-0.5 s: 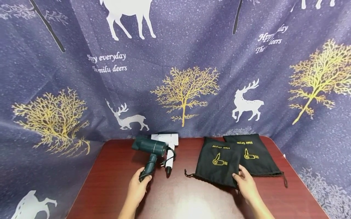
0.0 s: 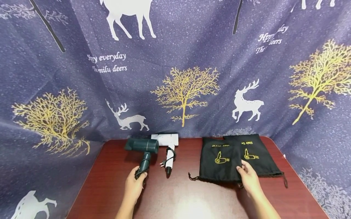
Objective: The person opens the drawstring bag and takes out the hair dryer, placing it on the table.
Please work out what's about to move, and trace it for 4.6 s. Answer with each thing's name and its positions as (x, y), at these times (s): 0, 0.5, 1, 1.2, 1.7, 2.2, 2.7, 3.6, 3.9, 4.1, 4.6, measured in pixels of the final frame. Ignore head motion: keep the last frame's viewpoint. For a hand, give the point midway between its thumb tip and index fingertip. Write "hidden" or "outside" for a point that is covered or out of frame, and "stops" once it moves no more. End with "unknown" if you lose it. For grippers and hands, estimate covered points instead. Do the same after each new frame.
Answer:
dark green hair dryer: (145, 151) (140, 151) (139, 153) (138, 153) (138, 153) (138, 152) (139, 150) (139, 147) stops
black drawstring bag: (220, 160) (223, 159) (226, 157) (228, 156) (230, 155) (232, 153) (236, 152) (242, 152) (243, 151) (245, 151) (248, 150)
left hand: (141, 170) (138, 170) (137, 171) (136, 171) (135, 171) (135, 169) (135, 167) (135, 164) (136, 162) stops
right hand: (238, 164) (243, 158) (245, 156) (246, 155) (248, 152) (251, 150) (255, 149) (263, 148) (265, 147) (267, 147) (271, 145)

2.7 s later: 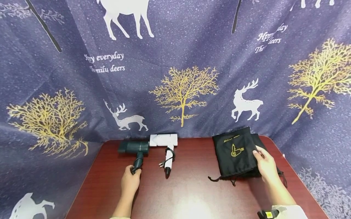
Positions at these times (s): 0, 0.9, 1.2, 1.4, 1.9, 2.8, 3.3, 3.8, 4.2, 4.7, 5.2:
black drawstring bag: (235, 152) (241, 152) (242, 151) (244, 151) (248, 150) (251, 154) stops
left hand: (134, 168) (134, 164) (135, 163) (135, 162) (135, 161) (135, 160) (135, 161) stops
right hand: (255, 149) (263, 148) (264, 147) (266, 147) (270, 145) (276, 151) (278, 156) (265, 160) (250, 163) (248, 167) (247, 166)

